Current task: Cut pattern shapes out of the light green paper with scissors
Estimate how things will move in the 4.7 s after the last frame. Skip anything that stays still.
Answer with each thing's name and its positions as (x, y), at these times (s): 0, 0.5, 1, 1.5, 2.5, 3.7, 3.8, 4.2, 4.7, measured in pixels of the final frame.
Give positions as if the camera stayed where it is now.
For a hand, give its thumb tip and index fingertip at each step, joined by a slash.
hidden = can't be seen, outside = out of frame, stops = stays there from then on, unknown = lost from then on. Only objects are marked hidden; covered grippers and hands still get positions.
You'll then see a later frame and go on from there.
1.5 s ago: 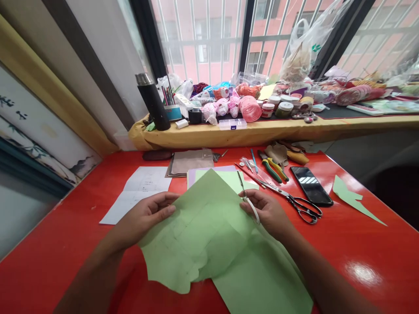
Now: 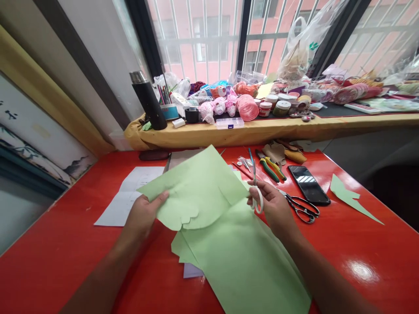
light green paper sheet with drawn pattern: (196, 190) (187, 180) (186, 194) (190, 187) (187, 180) (196, 179) (198, 179) (207, 186) (207, 186)
white-handled scissors: (257, 191) (232, 215) (232, 213) (231, 215) (231, 213) (241, 211) (242, 211) (249, 212) (255, 212)
left hand: (173, 190)/(171, 196) (159, 183)/(159, 179) (158, 186)/(161, 179) (161, 188)/(166, 179) (156, 188)/(164, 179) (170, 192)/(175, 183) (171, 193)/(177, 185) (181, 198)/(186, 189) (188, 204)/(191, 194)
right hand: (249, 187)/(248, 185) (226, 223)/(221, 210) (229, 222)/(222, 210) (227, 225)/(221, 213) (227, 222)/(221, 210) (242, 204)/(225, 203) (242, 203)/(226, 206) (243, 203)/(238, 215) (248, 202)/(239, 213)

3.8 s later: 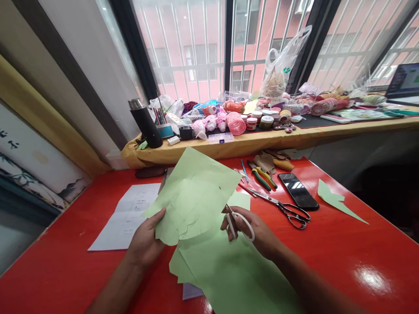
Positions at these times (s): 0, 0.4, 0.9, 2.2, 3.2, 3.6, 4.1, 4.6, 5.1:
light green paper sheet with drawn pattern: (194, 194) (203, 200) (202, 200) (207, 210) (199, 216) (197, 216) (202, 203) (205, 205) (207, 205)
white-handled scissors: (236, 222) (242, 222) (247, 222) (241, 226) (236, 229) (234, 228) (242, 227) (248, 228) (249, 223)
left hand: (168, 209)/(173, 200) (178, 214)/(183, 204) (185, 219)/(188, 209) (184, 222)/(194, 219) (182, 224)/(185, 222) (182, 223)/(187, 220) (181, 221)/(180, 211) (177, 232)/(175, 215) (188, 228)/(186, 225)
right hand: (234, 214)/(221, 218) (235, 213)/(233, 226) (239, 212)/(234, 224) (233, 219)/(227, 224) (224, 231)/(220, 223) (223, 230)/(218, 219) (231, 216)/(228, 223) (232, 214)/(232, 222) (236, 209)/(229, 211)

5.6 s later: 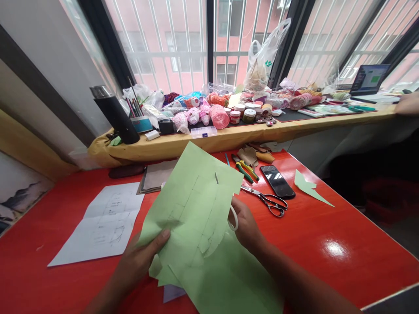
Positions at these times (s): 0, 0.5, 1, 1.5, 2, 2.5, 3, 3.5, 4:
light green paper sheet with drawn pattern: (192, 203) (193, 209) (194, 212) (195, 213) (196, 217) (197, 221) (194, 223) (196, 246) (196, 246)
white-handled scissors: (233, 216) (234, 216) (235, 218) hidden hidden hidden (230, 201) (245, 190) (237, 191)
light green paper offcut: hidden hidden hidden hidden hidden hidden (229, 185) (224, 175) (223, 168)
left hand: (171, 228)/(174, 224) (173, 229)/(178, 231) (176, 230)/(177, 241) (175, 231)/(175, 244) (177, 235)/(173, 250) (177, 236)/(176, 251) (175, 237)/(173, 250) (167, 221)/(165, 197) (231, 185)/(231, 176)
right hand: (220, 202)/(211, 205) (218, 205)/(214, 208) (218, 207)/(215, 208) (220, 208)/(213, 203) (221, 208)/(216, 204) (220, 203)/(216, 197) (222, 196)/(217, 201) (243, 179)/(234, 186) (235, 182)/(230, 187)

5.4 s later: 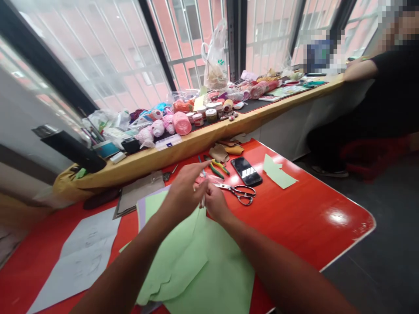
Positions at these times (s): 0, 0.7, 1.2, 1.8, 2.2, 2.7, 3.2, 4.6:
light green paper sheet with drawn pattern: (175, 260) (171, 252) (148, 228) (122, 222) (125, 233) (133, 244) (146, 247) (153, 216)
white-handled scissors: (203, 199) (194, 203) (194, 203) (184, 215) (181, 220) (184, 216) (181, 219) (186, 209)
left hand: (206, 178)/(212, 163) (149, 242)/(145, 238) (124, 229)/(129, 231) (95, 229)/(103, 231) (96, 231)/(103, 232) (104, 236)/(116, 234) (112, 233)/(124, 235) (136, 232)/(141, 242)
right hand: (194, 186)/(195, 181) (183, 199)/(190, 197) (182, 201)/(189, 199) (175, 212)/(180, 210) (173, 222)/(177, 217) (172, 219)/(180, 214) (169, 226)/(176, 221) (173, 213)/(182, 207)

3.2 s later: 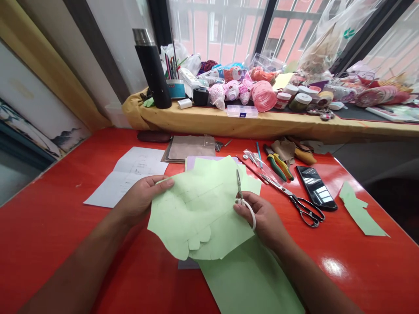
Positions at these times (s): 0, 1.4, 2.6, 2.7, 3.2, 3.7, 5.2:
light green paper sheet with drawn pattern: (200, 209) (211, 183) (197, 173) (197, 174) (197, 173) hidden (195, 173)
white-handled scissors: (243, 203) (254, 197) (243, 210) stops
left hand: (177, 180)/(181, 185) (197, 191)/(196, 202) (180, 179)/(173, 196) (180, 178)/(175, 193) (180, 180)/(169, 201) unknown
right hand: (233, 205)/(231, 200) (244, 194)/(242, 190) (238, 209)/(228, 201) (238, 209)/(228, 201) (237, 208)/(227, 200) (237, 208)/(229, 203) (237, 205)/(230, 205)

